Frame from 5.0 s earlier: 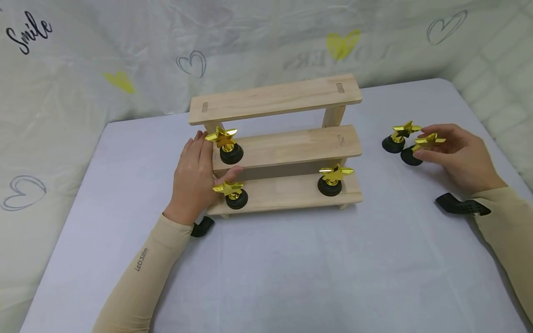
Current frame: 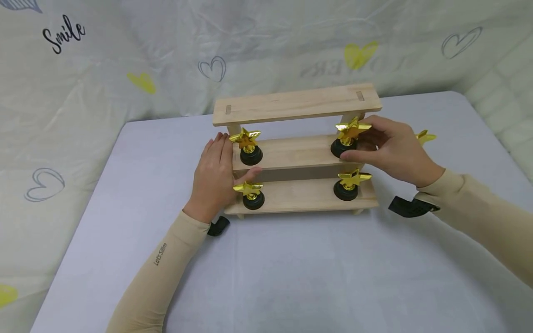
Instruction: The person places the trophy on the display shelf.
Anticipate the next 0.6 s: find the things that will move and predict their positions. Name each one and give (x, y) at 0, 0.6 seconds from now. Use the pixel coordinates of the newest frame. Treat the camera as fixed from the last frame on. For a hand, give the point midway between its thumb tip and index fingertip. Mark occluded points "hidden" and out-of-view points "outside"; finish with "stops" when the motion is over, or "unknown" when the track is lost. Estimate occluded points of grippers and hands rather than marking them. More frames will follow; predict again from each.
right hand: (354, 148) (368, 147)

